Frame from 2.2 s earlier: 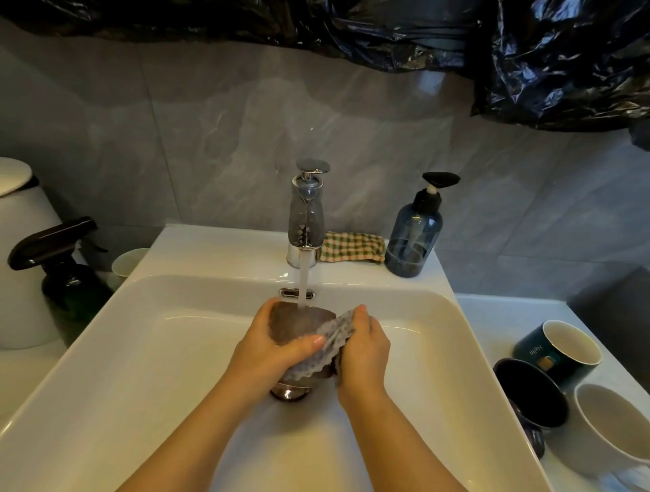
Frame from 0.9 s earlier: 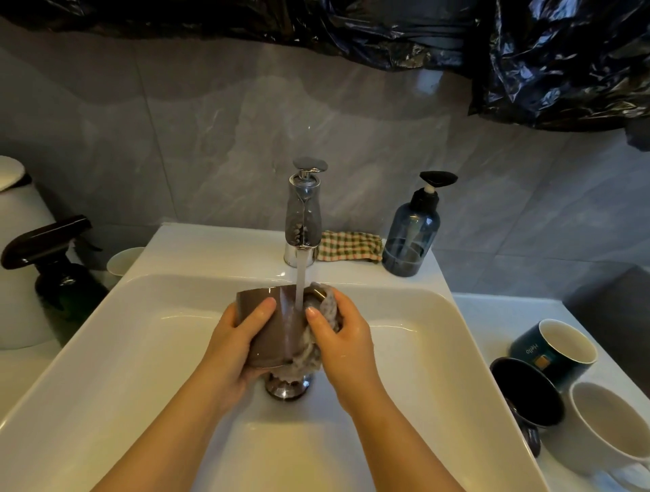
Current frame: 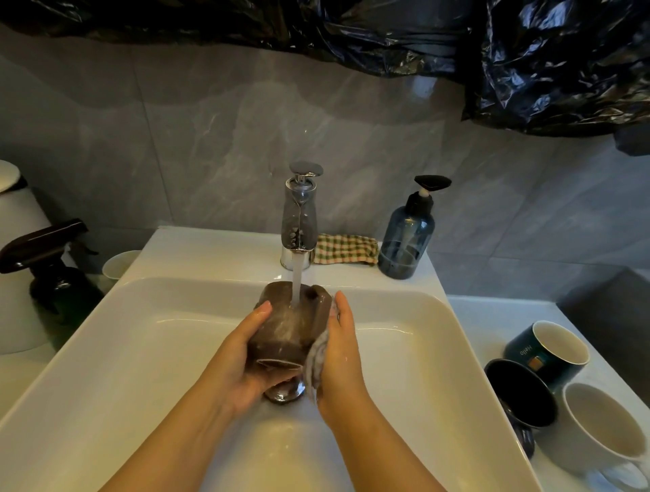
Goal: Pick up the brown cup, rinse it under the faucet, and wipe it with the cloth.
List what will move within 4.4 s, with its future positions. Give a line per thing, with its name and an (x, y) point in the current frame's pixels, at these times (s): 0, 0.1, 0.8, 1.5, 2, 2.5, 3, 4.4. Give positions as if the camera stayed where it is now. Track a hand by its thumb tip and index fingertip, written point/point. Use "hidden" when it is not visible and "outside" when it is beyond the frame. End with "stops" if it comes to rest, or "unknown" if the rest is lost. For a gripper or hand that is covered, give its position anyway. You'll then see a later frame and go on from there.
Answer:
brown mug: (287, 327) (279, 319) (259, 337) (279, 344) (269, 342) (273, 348) (276, 347) (287, 330)
grey dotted cloth: (319, 355) (313, 333) (285, 358) (322, 336) (316, 357) hidden hidden hidden
left hand: (276, 306)/(290, 310) (266, 301)/(286, 306) (251, 295)/(286, 315) (273, 310)/(291, 322) (266, 312)/(288, 330) (273, 310)/(292, 332) (270, 308)/(292, 328) (288, 309)/(285, 284)
right hand: (327, 291)/(331, 279) (320, 301)/(332, 275) (280, 313)/(286, 315) (325, 298)/(312, 303) (303, 333)/(279, 340) (286, 335)/(266, 335) (272, 382)/(251, 357) (284, 313)/(271, 307)

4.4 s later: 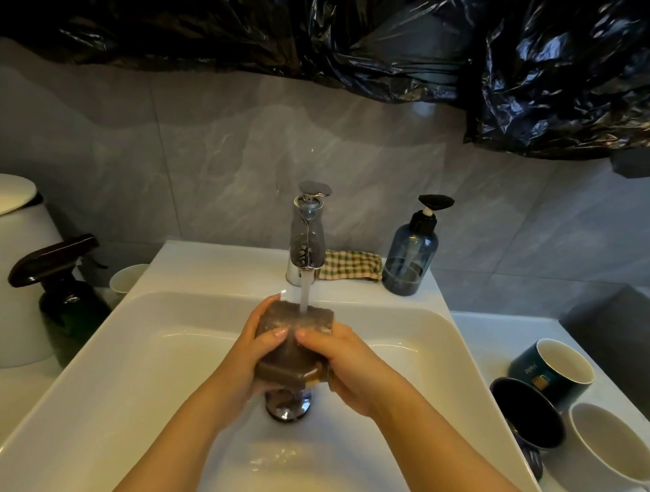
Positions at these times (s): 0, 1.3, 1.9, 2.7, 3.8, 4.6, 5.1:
brown mug: (294, 347) (288, 350) (297, 341) (295, 353) (287, 354) (284, 361) (284, 349)
left hand: (296, 326)/(292, 300) (269, 308)/(279, 303) (284, 305)/(301, 307) (286, 318)/(284, 298) (279, 318)/(294, 325) (284, 323)/(300, 340) (279, 317)/(291, 322)
right hand: (291, 330)/(279, 323) (265, 391)/(255, 366) (264, 376)/(265, 356) (290, 330)/(277, 313) (251, 396)/(245, 369) (248, 409)/(246, 354) (241, 381)/(241, 357)

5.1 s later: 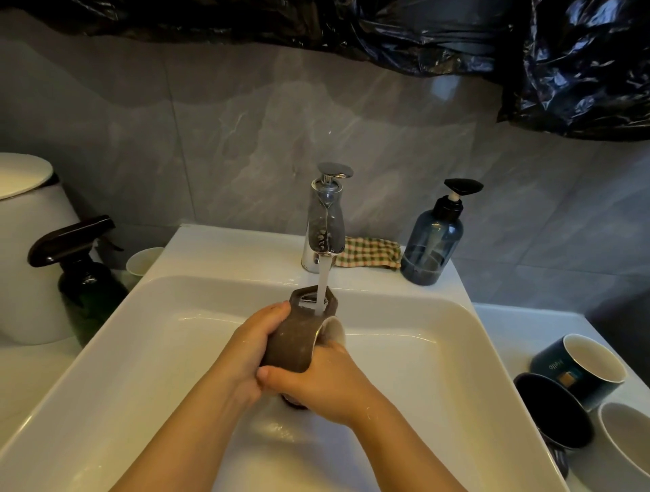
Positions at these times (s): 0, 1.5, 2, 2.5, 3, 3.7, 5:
brown mug: (300, 337) (307, 340) (300, 338) (298, 330) (311, 332) (314, 326) (288, 332)
grey dotted cloth: hidden (345, 290) (344, 326) (314, 399) (340, 390) (354, 338) (370, 369)
left hand: (294, 303)/(307, 309) (302, 303)/(316, 327) (294, 301)/(303, 307) (294, 307)/(301, 287) (322, 320)/(317, 288) (298, 290)/(285, 319) (302, 341)/(288, 356)
right hand: (257, 367)/(257, 344) (343, 296)/(342, 272) (327, 321)/(327, 320) (303, 350)/(291, 357) (320, 345)/(319, 330) (362, 295)/(354, 296) (352, 354)/(362, 344)

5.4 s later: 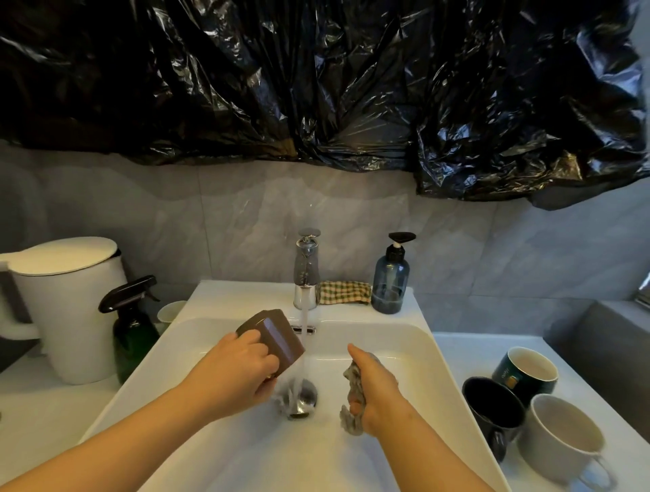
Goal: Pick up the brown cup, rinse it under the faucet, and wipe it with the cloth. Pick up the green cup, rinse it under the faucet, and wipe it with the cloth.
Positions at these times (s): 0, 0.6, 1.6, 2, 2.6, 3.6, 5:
brown mug: (272, 342) (272, 352) (331, 356) (502, 380) outside (542, 464) (542, 464)
green mug: (526, 373) (526, 373) (526, 373) (526, 373) (526, 373) (527, 371) (459, 320)
grey dotted cloth: (354, 394) (361, 400) (375, 389) (558, 424) outside (618, 395) (559, 341)
left hand: (260, 407)/(256, 391) (243, 419)/(243, 403) (305, 329)/(291, 366) (480, 357)/(492, 393) (549, 488)/outside (554, 381)/(564, 383) (472, 303)/(476, 314)
right hand: (344, 347)/(344, 369) (358, 373)/(356, 379) (371, 342)/(370, 350) (542, 360)/(536, 364) outside (598, 395)/(609, 399) (536, 319)/(545, 321)

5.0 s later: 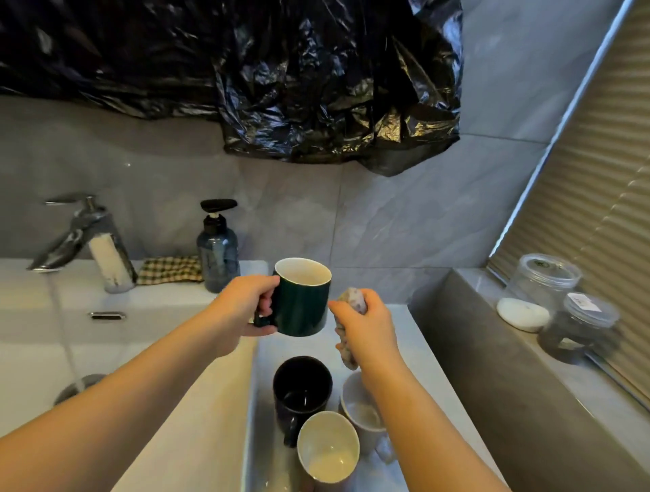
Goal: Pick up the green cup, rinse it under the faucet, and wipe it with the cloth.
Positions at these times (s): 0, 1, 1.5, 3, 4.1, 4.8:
green mug: (301, 296) (120, 357) (124, 377) (76, 356) (127, 369) (128, 364)
grey dotted cloth: (349, 323) (126, 367) (148, 353) (125, 378) (129, 353) (113, 330)
left hand: (277, 282)/(268, 296) (39, 354)/(15, 377) (34, 353)/(6, 377) (35, 345)/(3, 359) (50, 334)/(22, 354) (45, 333)/(25, 351)
right hand: (333, 299)/(340, 301) (129, 336)/(143, 331) (138, 341)/(171, 327) (122, 356)/(140, 349) (142, 316)/(145, 320) (116, 317)/(114, 295)

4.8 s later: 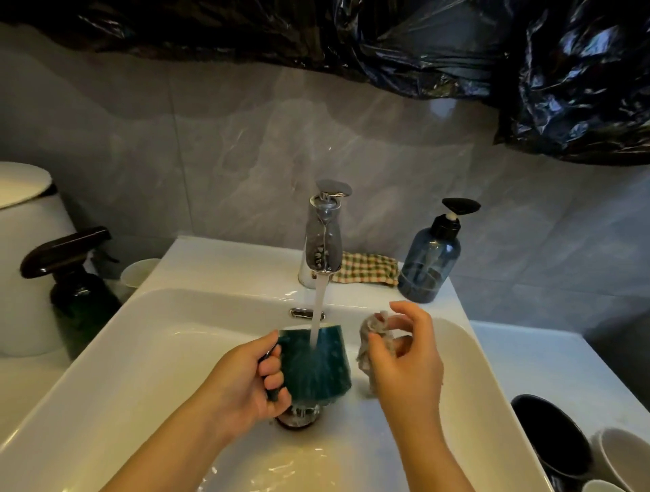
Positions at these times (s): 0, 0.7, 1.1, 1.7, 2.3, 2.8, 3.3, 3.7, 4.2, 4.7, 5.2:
green mug: (314, 364) (294, 352) (303, 357) (303, 354) (307, 364) (317, 366) (314, 350) (312, 353) (320, 351) (306, 345) (309, 349)
grey dotted cloth: (374, 345) (311, 348) (318, 339) (315, 354) (324, 355) (357, 366) (339, 356) (352, 362) (365, 363) (342, 362) (343, 363)
left hand: (279, 331)/(277, 353) (281, 328)/(281, 353) (282, 329)/(280, 355) (285, 329)/(283, 355) (282, 329)/(276, 356) (282, 330)/(274, 357) (299, 311)/(291, 307) (295, 316)/(291, 310) (289, 312)/(291, 306) (299, 322)/(314, 325) (290, 313)/(317, 330)
right hand: (363, 327)/(381, 305) (307, 332)/(307, 292) (321, 329)/(316, 295) (300, 357)/(293, 320) (324, 321)/(321, 307) (349, 328)/(332, 325) (342, 320)/(337, 297) (350, 317)/(318, 318) (367, 323)/(332, 318) (342, 312)/(325, 313) (336, 316)/(348, 291)

